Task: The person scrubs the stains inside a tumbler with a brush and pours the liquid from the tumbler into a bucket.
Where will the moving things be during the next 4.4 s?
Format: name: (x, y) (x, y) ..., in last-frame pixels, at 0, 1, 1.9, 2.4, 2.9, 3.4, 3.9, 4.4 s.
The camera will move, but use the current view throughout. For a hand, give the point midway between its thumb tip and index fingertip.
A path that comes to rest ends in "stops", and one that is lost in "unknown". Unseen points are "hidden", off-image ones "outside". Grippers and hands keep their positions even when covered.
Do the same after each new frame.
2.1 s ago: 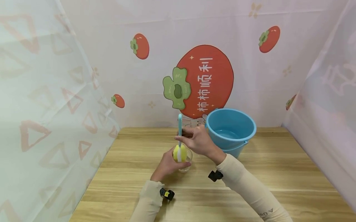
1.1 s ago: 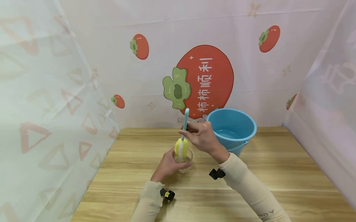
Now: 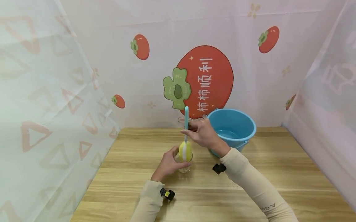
yellow sponge brush with turquoise handle: (186, 136) (184, 138) (178, 140) (183, 140) (187, 135) (183, 135) (186, 135) (193, 122)
right hand: (179, 131) (177, 134) (172, 137) (175, 137) (181, 131) (175, 132) (179, 131) (187, 123)

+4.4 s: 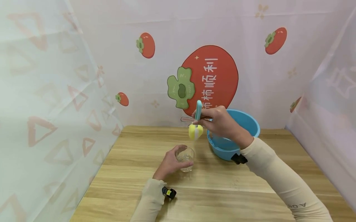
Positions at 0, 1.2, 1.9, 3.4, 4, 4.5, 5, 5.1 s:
yellow sponge brush with turquoise handle: (197, 121) (200, 169) (201, 173) stops
right hand: (191, 123) (197, 176) (197, 182) (246, 117) (246, 120) stops

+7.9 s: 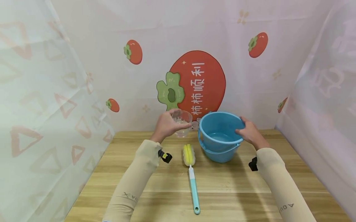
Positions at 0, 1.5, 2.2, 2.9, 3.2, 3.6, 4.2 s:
clear glass tumbler: (182, 123) (196, 117) (199, 114) stops
left hand: (184, 118) (200, 116) (202, 117) (203, 118) (205, 118) (204, 116) (204, 115)

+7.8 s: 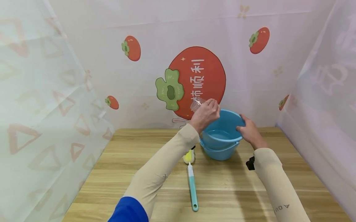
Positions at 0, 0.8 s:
clear glass tumbler: (201, 108) (200, 95)
left hand: (213, 108) (204, 92)

